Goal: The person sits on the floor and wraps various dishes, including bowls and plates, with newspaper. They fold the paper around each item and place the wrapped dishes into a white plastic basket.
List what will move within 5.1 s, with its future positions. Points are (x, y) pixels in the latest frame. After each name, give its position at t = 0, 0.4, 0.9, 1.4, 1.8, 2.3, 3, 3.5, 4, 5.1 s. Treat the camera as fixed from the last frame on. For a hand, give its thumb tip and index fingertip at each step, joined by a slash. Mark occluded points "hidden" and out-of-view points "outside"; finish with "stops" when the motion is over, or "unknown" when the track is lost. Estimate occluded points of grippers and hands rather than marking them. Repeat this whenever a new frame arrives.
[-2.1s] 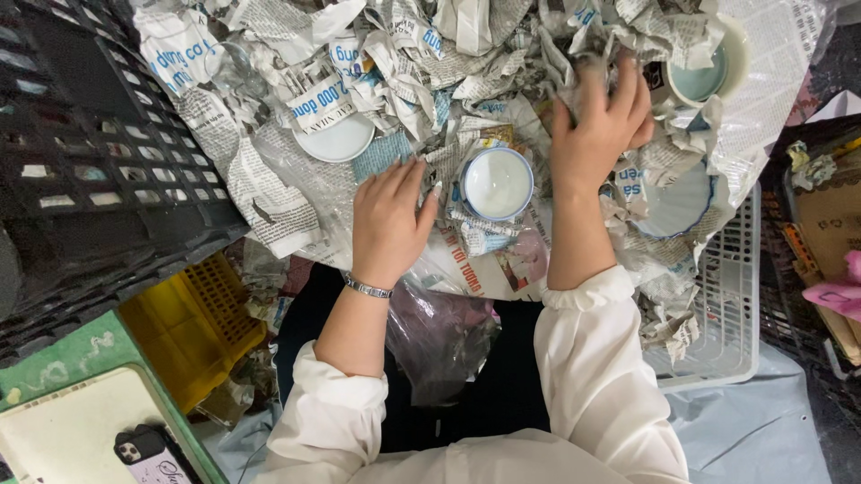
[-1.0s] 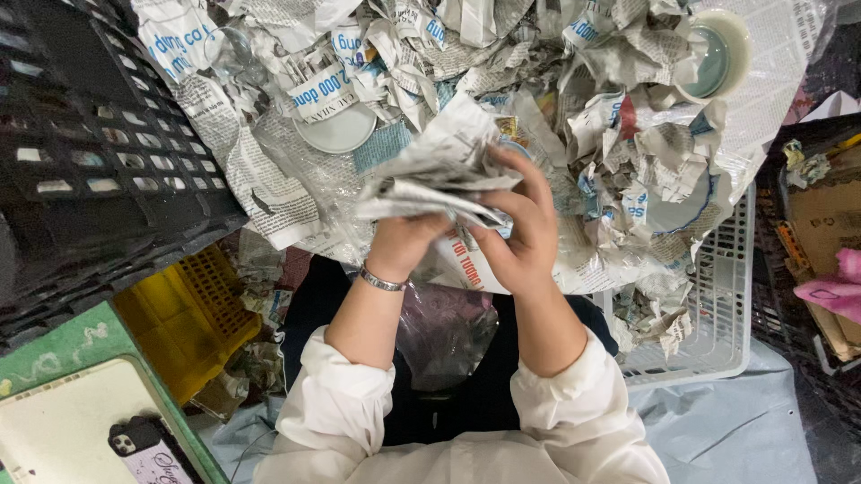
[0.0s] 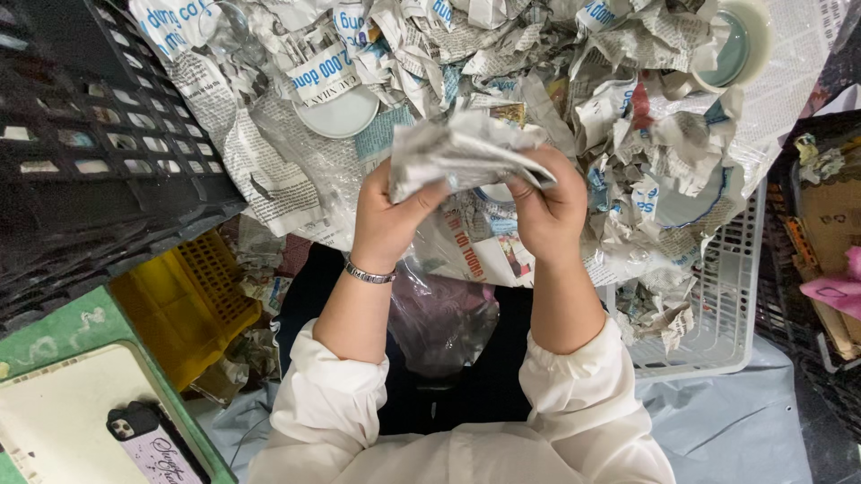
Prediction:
small newspaper piece: (468, 153) (483, 153) (459, 231) (397, 164) stops
newspaper piece with blue headline: (612, 110) (612, 110) (612, 110) (612, 110) (612, 110) (619, 102) (619, 100) (655, 101) (428, 118) (458, 129)
left hand: (445, 187)/(436, 157) (464, 191)/(451, 151) (453, 228)/(452, 206) (389, 167)/(367, 135) (409, 172)/(417, 141) (431, 181)/(414, 136) (431, 181)/(414, 139) (474, 197)/(446, 120) (414, 144)/(433, 144) (470, 171)/(415, 90)
right hand: (505, 179)/(519, 159) (537, 154)/(534, 141) (492, 201)/(484, 180) (629, 130)/(647, 97) (641, 113)/(664, 91) (567, 133)/(624, 95) (580, 123)/(607, 94) (647, 119)/(638, 118) (493, 186)/(537, 78) (449, 203)/(504, 125)

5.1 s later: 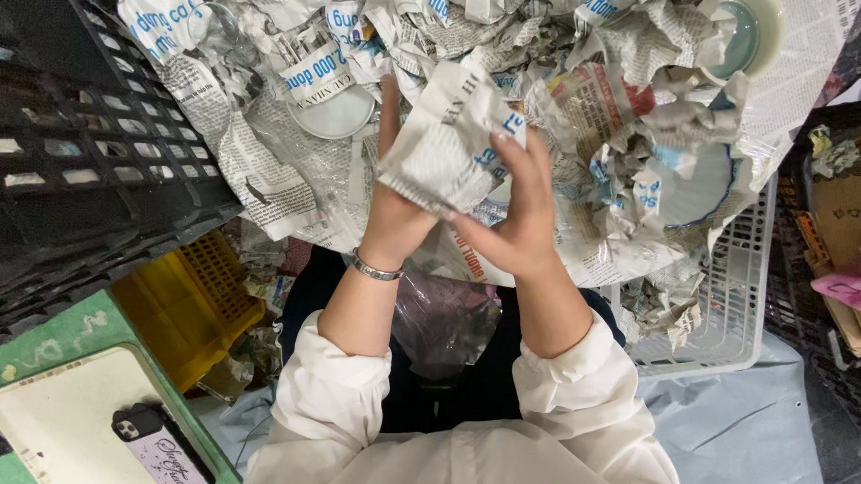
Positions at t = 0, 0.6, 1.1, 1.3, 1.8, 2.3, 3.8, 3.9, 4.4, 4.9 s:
newspaper piece with blue headline: (451, 141) (420, 111) (432, 115) (433, 115) (416, 125) (478, 169) (399, 175) (398, 168) (390, 166) (390, 166)
left hand: (468, 177)/(411, 94) (418, 162)/(421, 141) (401, 167)/(425, 181) (402, 165)/(427, 171) (433, 166)/(430, 140) (463, 199)/(466, 185) (404, 160)/(401, 134) (411, 170)/(410, 150) (437, 188)/(405, 136) (423, 196)/(400, 141)
right hand: (447, 209)/(501, 131) (488, 166)/(520, 103) (446, 197)/(502, 126) (478, 182)/(492, 149) (475, 169)/(504, 131) (476, 236)/(481, 138) (526, 143)/(521, 114) (537, 138)/(539, 107) (646, 112)/(682, 73) (644, 156)/(738, 116)

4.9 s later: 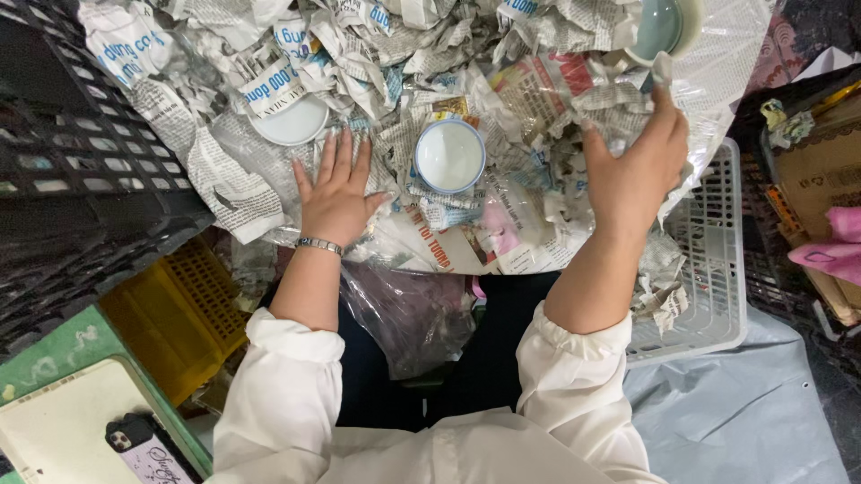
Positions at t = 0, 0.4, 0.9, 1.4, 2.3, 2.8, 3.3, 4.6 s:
large crumpled newspaper sheet: hidden hidden hidden outside (414, 147) (398, 145) (386, 147) (403, 188)
left hand: (391, 191)/(365, 140) (402, 189)/(375, 135) (350, 121)/(331, 98) (377, 133)/(354, 157) (337, 144)/(392, 121) (330, 150)/(382, 92) (323, 132)/(366, 96) (358, 158)/(402, 128)
right hand: (589, 132)/(667, 84) (565, 100)/(614, 55) (474, 56)/outside outside (458, 144)/(473, 129) (425, 172)/(426, 133) (414, 196)/(416, 189) (462, 188)/(465, 173)

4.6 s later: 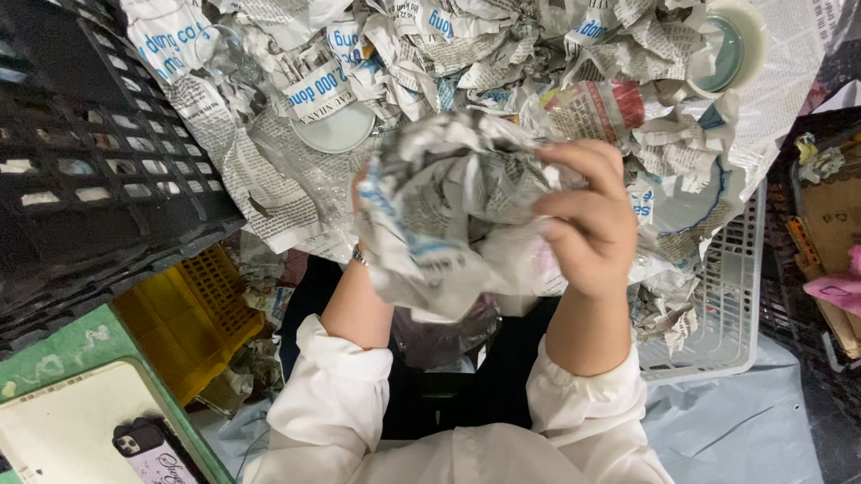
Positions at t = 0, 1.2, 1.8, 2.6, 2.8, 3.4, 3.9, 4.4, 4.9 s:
large crumpled newspaper sheet: (457, 212) (465, 211) (506, 227) (464, 177) (457, 178) (428, 191) (426, 176) (439, 190) (425, 164)
left hand: (407, 175)/(449, 144) (405, 154)/(449, 122) (413, 200)/(422, 167) (409, 166)/(422, 145) (408, 162)/(423, 140) (398, 173)/(417, 153) (398, 174)/(417, 157) (395, 170)/(416, 152) (402, 170)/(426, 155)
right hand: (535, 225)/(534, 207) (509, 214)/(530, 155) (687, 152)/(713, 157) (487, 209)/(501, 206) (463, 216)/(502, 162) (612, 169)/(644, 141) (472, 269)/(481, 247) (491, 223)/(533, 178) (454, 259)/(455, 231)

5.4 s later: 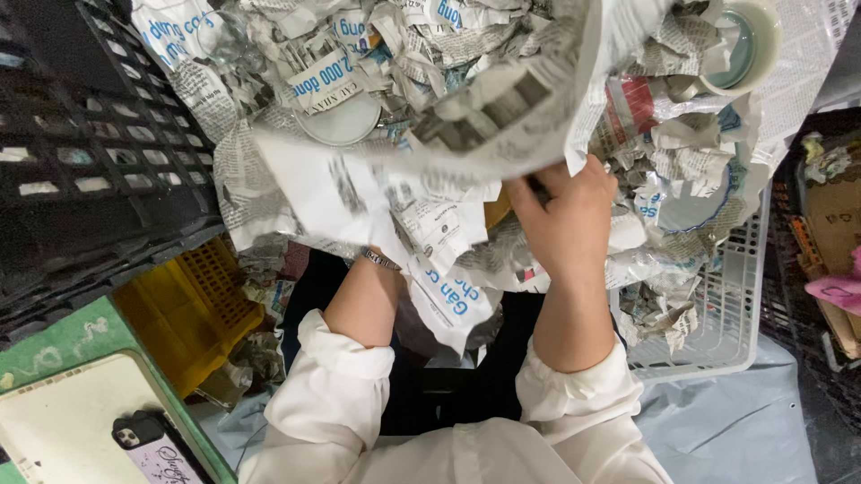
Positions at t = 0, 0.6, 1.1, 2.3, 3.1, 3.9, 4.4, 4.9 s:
large crumpled newspaper sheet: (444, 161) (506, 140) (496, 139) (424, 122) (405, 135) (646, 454) (553, 413) (524, 414)
brown dish: (498, 204) (523, 203) (559, 167) (605, 137) hidden hidden hidden hidden
left hand: (411, 167)/(437, 154) (480, 180)/(422, 101) (417, 167)/(405, 121) (381, 158)/(377, 140) (411, 164)/(414, 138) (601, 462)/(617, 424) (515, 391)/(520, 359) outside
right hand: (508, 179)/(524, 173) (559, 179)/(581, 175) (593, 145)/(617, 157) (640, 126)/(665, 141) (750, 181)/(758, 152) outside/(685, 466) (608, 424)/(592, 405) (600, 450)/(575, 413)

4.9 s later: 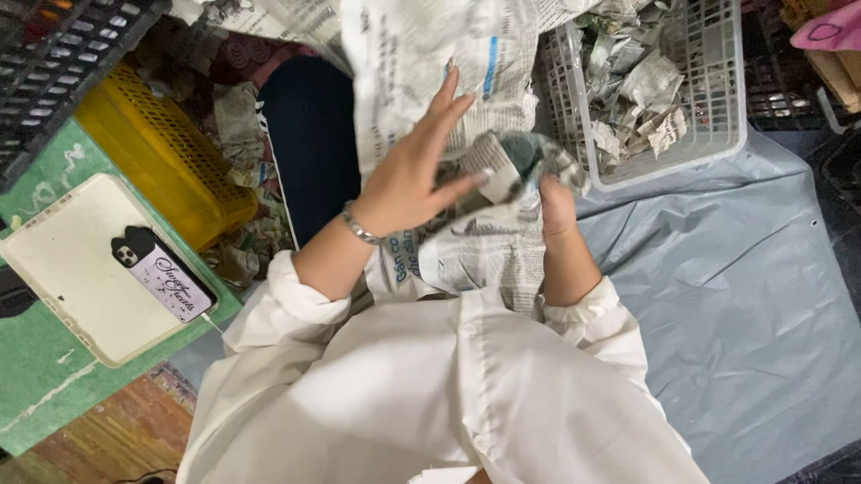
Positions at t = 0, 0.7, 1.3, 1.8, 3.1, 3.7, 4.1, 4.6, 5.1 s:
large crumpled newspaper sheet: (457, 155) (458, 193) (452, 183) (468, 191) (469, 191) (478, 179) (482, 188) (488, 176) (482, 173)
left hand: (480, 176)/(468, 93) (449, 170)/(432, 115) (464, 150)/(470, 132) (411, 172)/(406, 147) (446, 178)/(431, 153) (485, 196)/(502, 163) (499, 207)/(497, 154) (501, 193)/(505, 139) (501, 186)/(507, 136)
right hand: (542, 172)/(517, 150) (521, 183)/(530, 135) (508, 180)/(513, 148) (516, 189)/(519, 145) (534, 215)/(521, 194) (528, 239)/(524, 232) (577, 222)/(562, 203) (498, 249)/(476, 244) (489, 204)/(493, 197)

